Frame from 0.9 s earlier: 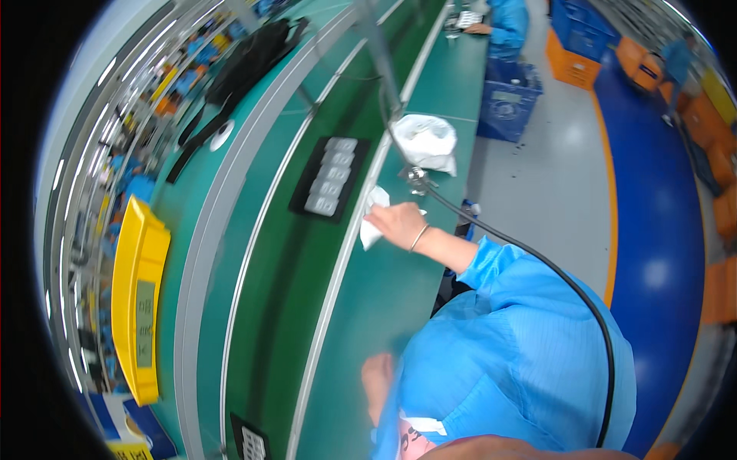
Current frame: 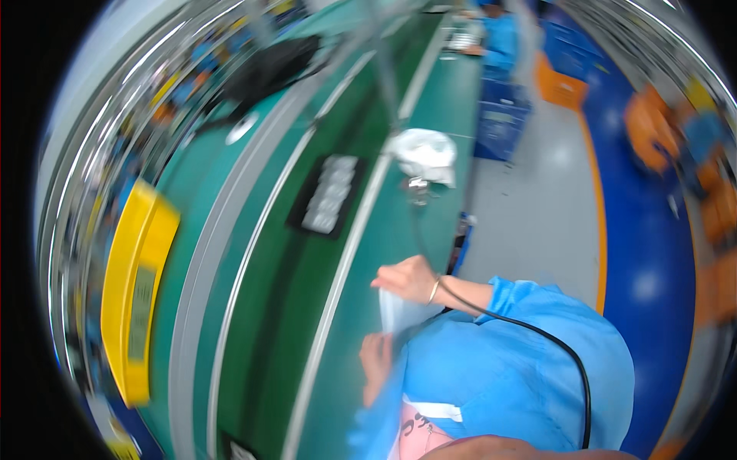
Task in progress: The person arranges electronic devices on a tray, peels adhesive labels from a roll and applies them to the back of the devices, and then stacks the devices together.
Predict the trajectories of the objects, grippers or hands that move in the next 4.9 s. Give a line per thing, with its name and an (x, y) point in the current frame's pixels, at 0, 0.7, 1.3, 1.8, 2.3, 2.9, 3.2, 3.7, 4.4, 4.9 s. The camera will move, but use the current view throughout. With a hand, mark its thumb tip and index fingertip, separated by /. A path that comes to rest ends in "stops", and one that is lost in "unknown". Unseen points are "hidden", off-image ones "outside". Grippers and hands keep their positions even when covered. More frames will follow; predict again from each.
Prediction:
white cloth: (397, 312) (327, 320) (365, 350) (341, 373) (342, 382) (359, 381) (372, 374) (366, 348) (370, 348) (372, 344)
left hand: (389, 336)/(387, 337) (371, 372)/(378, 373) (379, 365)/(376, 373) (366, 370)/(368, 374) (361, 373)/(363, 376) (363, 380)/(367, 383) (378, 372)/(376, 376) (363, 367)/(361, 369) (354, 364)/(363, 354) (369, 385)/(370, 378)
right hand: (377, 284)/(394, 281) (281, 292)/(295, 281) (268, 48)/(276, 20) (250, 59)/(243, 50) unknown

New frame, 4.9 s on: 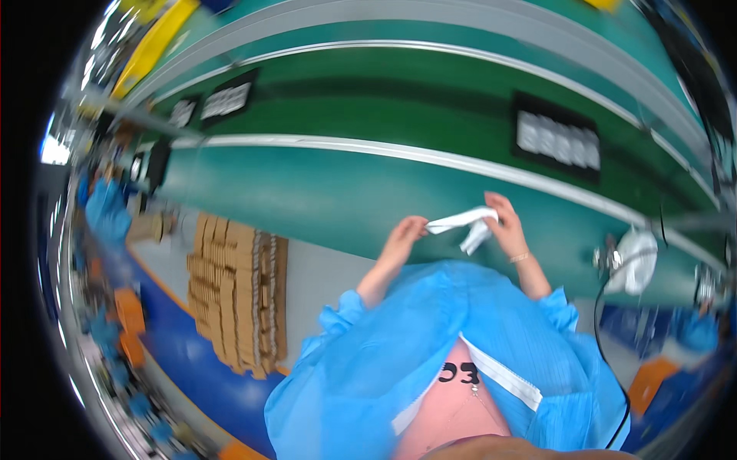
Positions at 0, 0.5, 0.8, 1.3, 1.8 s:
white cloth: (470, 221) (582, 240) (572, 242) stops
black tray with five gray devices: (557, 139) (557, 139) (557, 139) (544, 132) (449, 170)
left hand: (420, 223)/(425, 222) (430, 265)/(440, 220) (428, 267)/(439, 224) (428, 269)/(438, 226) (399, 221)/(390, 192)
right hand: (486, 217)/(484, 209) (571, 236)/(584, 232) (581, 202)/(592, 198) (582, 175)/(585, 185) (476, 228)/(487, 230)

